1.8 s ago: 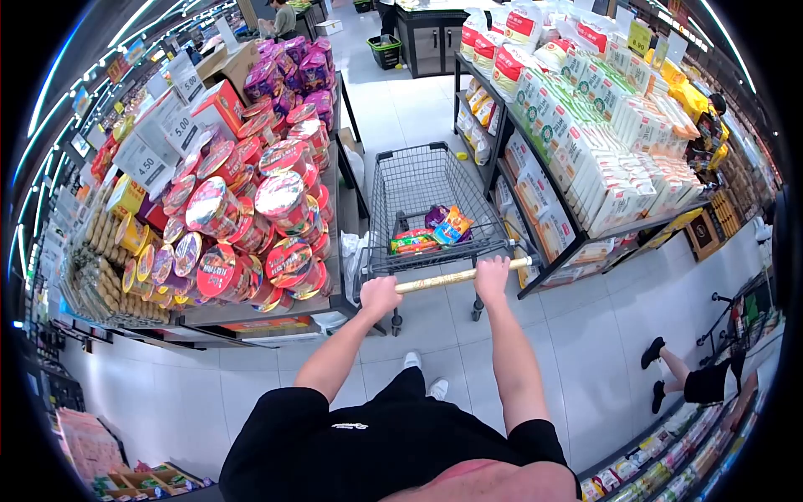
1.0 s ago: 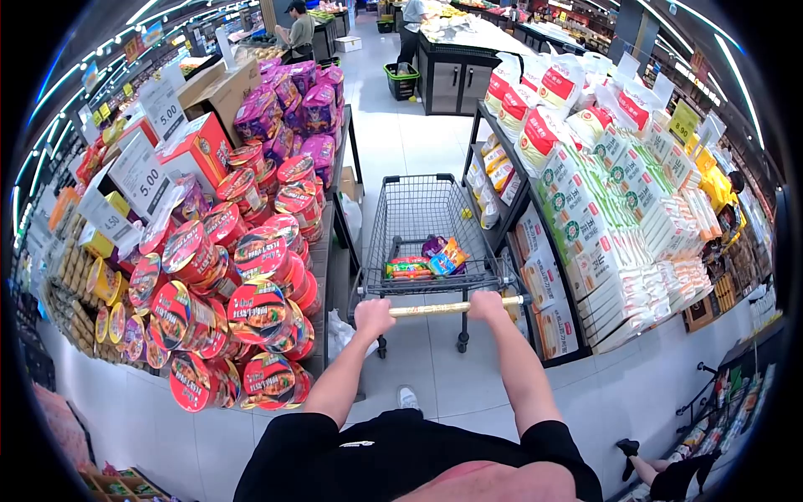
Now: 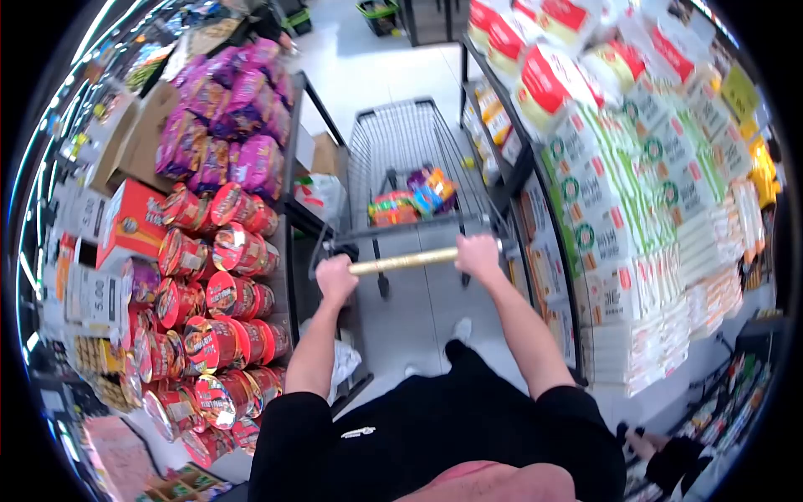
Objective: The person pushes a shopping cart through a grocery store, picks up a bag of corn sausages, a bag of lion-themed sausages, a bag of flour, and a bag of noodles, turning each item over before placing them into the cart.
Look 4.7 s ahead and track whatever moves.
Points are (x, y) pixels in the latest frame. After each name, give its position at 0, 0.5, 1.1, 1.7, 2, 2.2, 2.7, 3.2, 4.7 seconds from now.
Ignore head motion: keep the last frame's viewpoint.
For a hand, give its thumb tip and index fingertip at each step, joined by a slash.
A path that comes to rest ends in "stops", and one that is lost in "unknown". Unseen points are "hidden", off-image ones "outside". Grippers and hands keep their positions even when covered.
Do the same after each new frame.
metal wire shopping cart: (404, 178) (404, 177) (399, 161) (405, 158) (403, 163) (404, 158) (399, 163) (399, 163) (394, 172)
left hand: (349, 269)/(348, 268) (353, 249)/(351, 249) (354, 220)/(354, 220) (358, 213)/(354, 212) (368, 217)/(358, 215) (367, 220)/(359, 217) (358, 233)/(355, 230) (351, 230)/(352, 223) (337, 224)/(341, 218)
right hand: (463, 257)/(465, 250) (461, 233)/(462, 226) (460, 200)/(460, 194) (459, 192)/(459, 187) (463, 191)/(462, 188) (464, 193)/(462, 191) (453, 220)/(457, 211) (452, 222)/(449, 214) (434, 212)/(437, 208)

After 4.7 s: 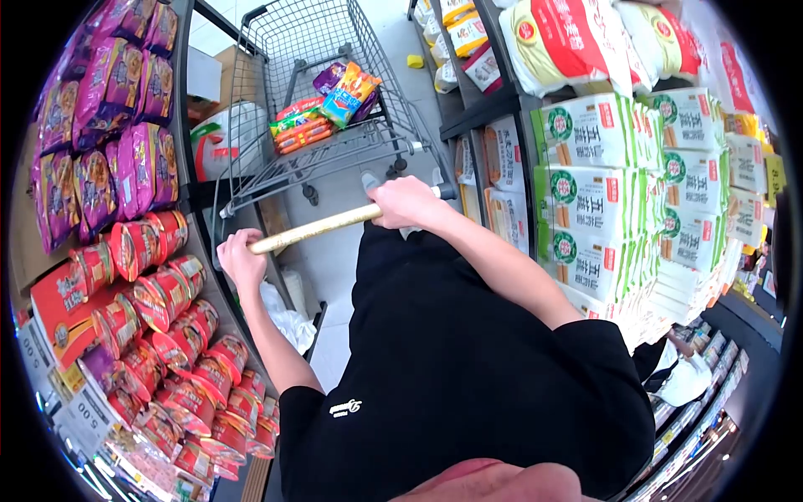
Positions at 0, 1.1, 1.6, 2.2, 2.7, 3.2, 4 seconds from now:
metal wire shopping cart: (320, 107) (321, 60) (324, 63) (320, 76) stops
white and maroon flour bag: (483, 70) (483, 70) (483, 70) (483, 70) (477, 57) (457, 55) outside
left hand: (255, 244)/(258, 237) (223, 171)/(225, 168) (235, 176)/(237, 170) (388, 52)/(389, 50) (406, 66)/(408, 65) (380, 83)/(376, 79) (361, 65)/(364, 70)
right hand: (381, 221)/(385, 208) (351, 159)/(358, 148) (457, 50)/(453, 60) (487, 65)/(487, 67) (494, 54)/(495, 63) (479, 55)/(478, 57) outside

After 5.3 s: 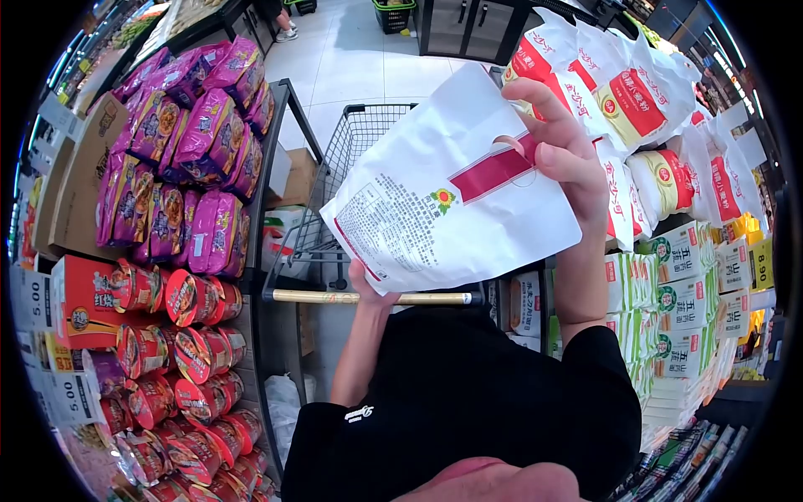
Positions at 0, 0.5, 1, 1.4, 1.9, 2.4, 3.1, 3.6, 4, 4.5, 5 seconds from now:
white and maroon flour bag: (454, 188) (449, 189) (443, 196) (459, 198) (489, 217) (462, 209) (462, 156) (464, 168) (445, 165) (452, 180) (453, 164)
left hand: (348, 263)/(378, 217) (341, 265)/(371, 217) (341, 268)/(368, 222) (352, 268)/(382, 223) (388, 249)/(429, 221) (399, 220)/(464, 210) (385, 276)/(439, 216) (435, 264)/(450, 230) (422, 265)/(442, 226) (421, 277)/(450, 231) (422, 271)/(440, 223)
right hand: (547, 153)/(497, 84) (539, 153)/(495, 90) (521, 167)/(488, 102) (558, 168)/(521, 110) (556, 159)/(551, 147) (517, 108)/(520, 105) (519, 52)/(517, 55) (509, 71)/(510, 53) (514, 142)/(506, 104) (516, 160)/(504, 160) (546, 126)/(511, 133)

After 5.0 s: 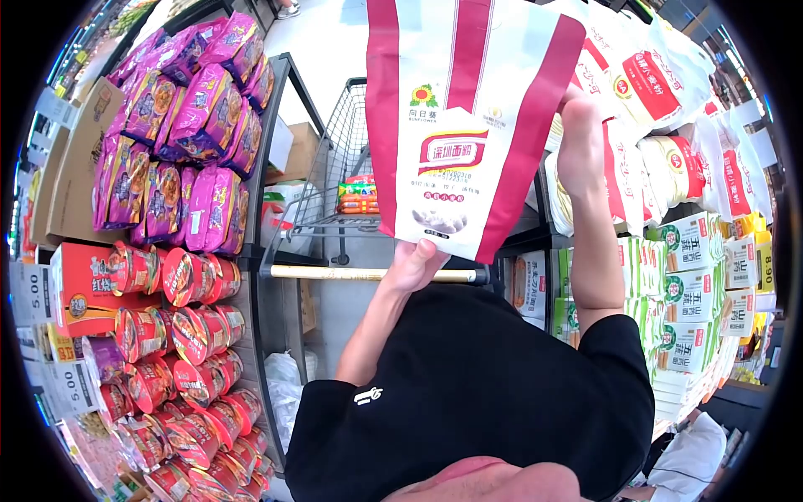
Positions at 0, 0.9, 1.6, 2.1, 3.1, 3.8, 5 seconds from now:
metal wire shopping cart: (361, 176) (361, 176) (361, 176) (361, 176) (361, 176) (352, 172) (362, 153)
white and maroon flour bag: (459, 132) (461, 126) (458, 125) (468, 132) (441, 115) (369, 120) (371, 154)
left hand: (424, 245)/(444, 195) (416, 239)/(430, 195) (416, 234)/(423, 197) (422, 238)/(434, 200) (396, 237)/(393, 228) (427, 246)/(421, 250) (442, 239)/(437, 241)
right hand: (563, 89)/(523, 98) (525, 94)/(508, 84) (520, 83)/(509, 78) (537, 86)/(525, 80) (466, 70)/(478, 76) (378, 96)/(384, 98) (393, 153)/(387, 146)

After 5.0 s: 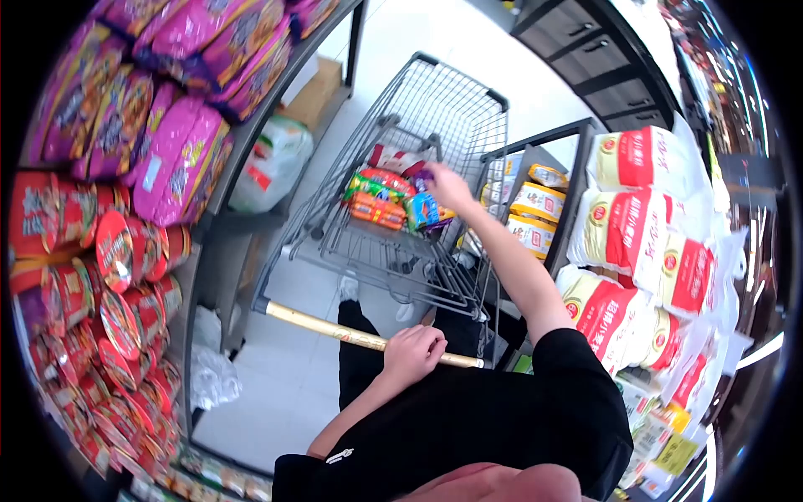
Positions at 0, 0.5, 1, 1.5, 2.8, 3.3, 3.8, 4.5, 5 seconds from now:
metal wire shopping cart: (404, 188) (462, 226) (486, 255) (483, 249) (480, 200) (406, 228) (384, 256) (374, 263) (371, 258)
left hand: (443, 341)/(438, 342) (448, 350)/(446, 337) (455, 366)/(453, 347) (455, 359)/(456, 347) (476, 320)/(483, 308) (464, 335)/(474, 321) (459, 349)/(451, 339) (461, 346)/(452, 321) (470, 310)/(468, 283)
right hand: (429, 181)/(426, 167) (462, 344)/(460, 332) (465, 347)/(462, 346) (462, 341)/(459, 339) (480, 292)/(479, 294) (461, 305)/(467, 323) (456, 312)/(460, 327) (458, 306)/(460, 313) (462, 300)/(461, 286)

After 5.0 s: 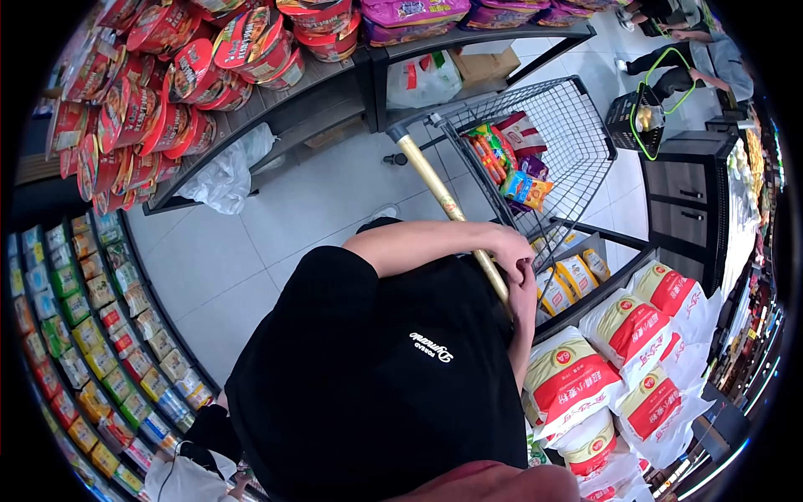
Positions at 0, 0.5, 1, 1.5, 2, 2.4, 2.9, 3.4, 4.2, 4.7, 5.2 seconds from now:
metal wire shopping cart: (521, 166) (521, 166) (521, 166) (521, 166) (521, 166) (521, 166) (521, 166) (537, 157) (569, 168) (552, 158) (509, 147)
left hand: (515, 280)/(523, 263) (515, 253)/(519, 244) (507, 254)/(511, 247) (506, 251)/(511, 251) (512, 251)/(515, 251) (518, 257)/(521, 254) (517, 258)/(521, 255) (518, 262)/(522, 259) (511, 271)/(516, 268) (435, 236)/(444, 220) (445, 230)/(445, 225)
right hand: (511, 271)/(516, 262) (511, 274)/(524, 260) (503, 275)/(519, 260) (510, 267)/(518, 267) (523, 257)/(527, 257) (527, 256)/(530, 254) (527, 254)/(530, 253) (521, 254)/(525, 257) (494, 281)/(488, 286) (496, 279)/(490, 282) (499, 274)/(487, 287)

